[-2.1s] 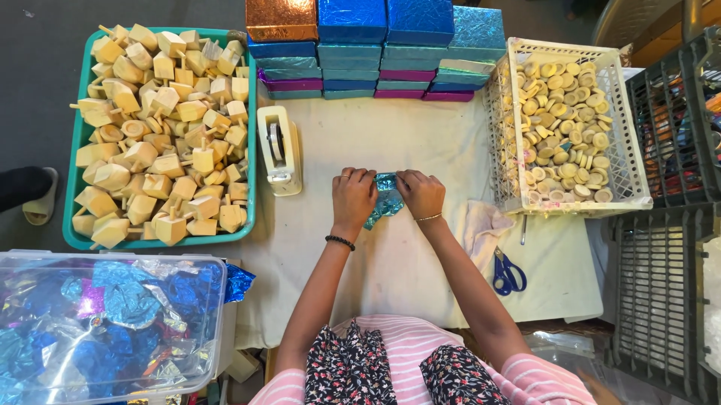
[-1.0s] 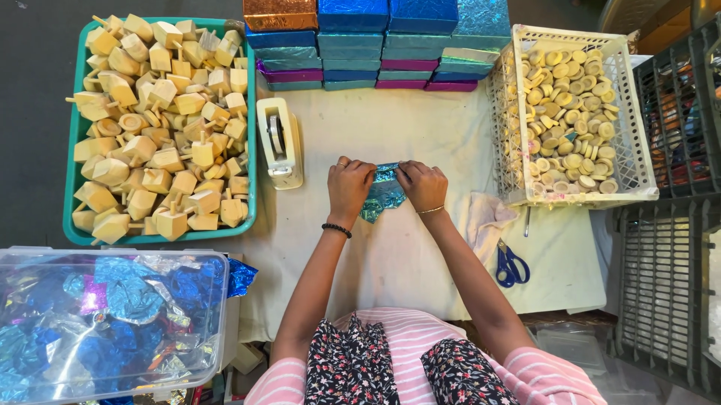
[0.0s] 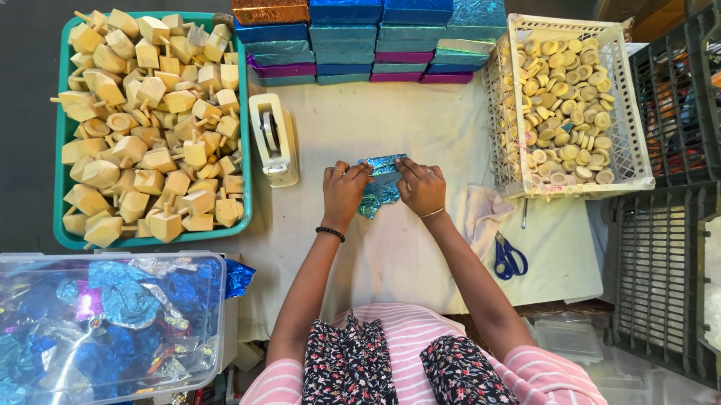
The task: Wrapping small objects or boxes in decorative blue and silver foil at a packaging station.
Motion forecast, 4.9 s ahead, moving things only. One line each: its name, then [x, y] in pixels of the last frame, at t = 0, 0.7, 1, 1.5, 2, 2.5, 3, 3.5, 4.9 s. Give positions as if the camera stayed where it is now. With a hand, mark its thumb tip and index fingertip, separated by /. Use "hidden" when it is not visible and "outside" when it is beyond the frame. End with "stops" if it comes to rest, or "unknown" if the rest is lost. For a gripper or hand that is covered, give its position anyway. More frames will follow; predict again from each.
left hand: [372, 176]/[370, 167] [372, 179]/[370, 169] [373, 179]/[371, 169] [372, 177]/[370, 169] [367, 179]/[368, 170] [363, 189]/[365, 175] [359, 188]/[359, 176] stops
right hand: [405, 176]/[397, 162] [395, 166]/[394, 162] [400, 164]/[400, 160] [402, 168]/[401, 165] [406, 170]/[395, 166] [294, 164]/[289, 157] [273, 166]/[275, 162] [270, 168]/[273, 165] [283, 177]/[286, 178]

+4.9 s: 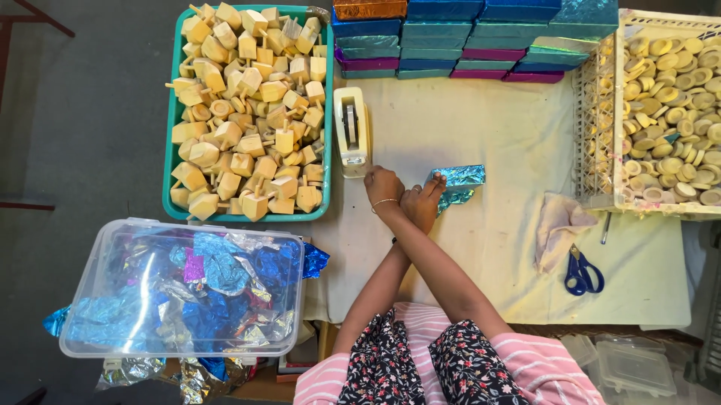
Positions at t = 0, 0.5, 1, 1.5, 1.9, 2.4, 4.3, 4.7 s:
small box in light blue foil: [457, 181] [464, 181] [464, 185] [465, 189] [453, 180] [449, 197] [467, 200] [462, 199]
left hand: [442, 189]/[443, 180] [442, 190]/[442, 182] [449, 194]/[452, 184] [450, 193]/[454, 186] [425, 208]/[409, 191] [427, 201]/[420, 190] unknown
right hand: [365, 173]/[367, 174] [437, 173]/[438, 168] [467, 176]/[486, 156] [473, 200]/[483, 160] [482, 179]/[475, 190] [480, 192]/[479, 189] [496, 188]/[493, 182] [496, 187]/[491, 182]

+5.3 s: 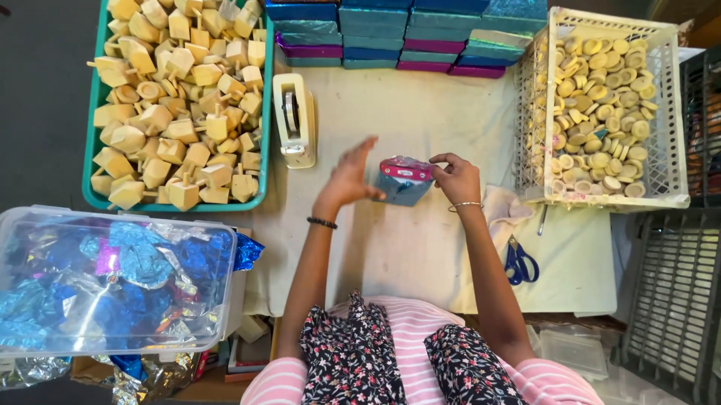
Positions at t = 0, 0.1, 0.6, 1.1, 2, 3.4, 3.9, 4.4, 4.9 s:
left hand: [383, 198]/[375, 137] [385, 206]/[380, 154] [394, 192]/[389, 168] [405, 175]/[395, 168] [404, 215]/[410, 183] [424, 197]/[418, 166] [410, 208]/[420, 177] stops
right hand: [436, 168]/[432, 162] [436, 168]/[432, 162] [407, 197]/[420, 155] [412, 168]/[417, 164] [411, 170]/[413, 167] [435, 202]/[427, 174] [437, 179]/[434, 154] [391, 161]/[383, 157] [422, 174]/[416, 169]

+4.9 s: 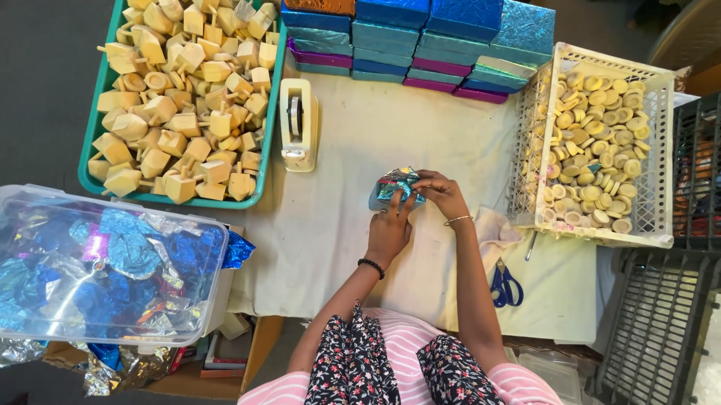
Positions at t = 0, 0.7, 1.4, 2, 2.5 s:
left hand: [404, 223]/[413, 192] [385, 182]/[373, 181] [377, 179]/[384, 169] [391, 183]/[387, 175] [392, 183]/[390, 176]
right hand: [420, 189]/[414, 184] [421, 188]/[413, 181] [423, 188]/[413, 182] [420, 190]/[419, 170] [427, 186]/[421, 178]

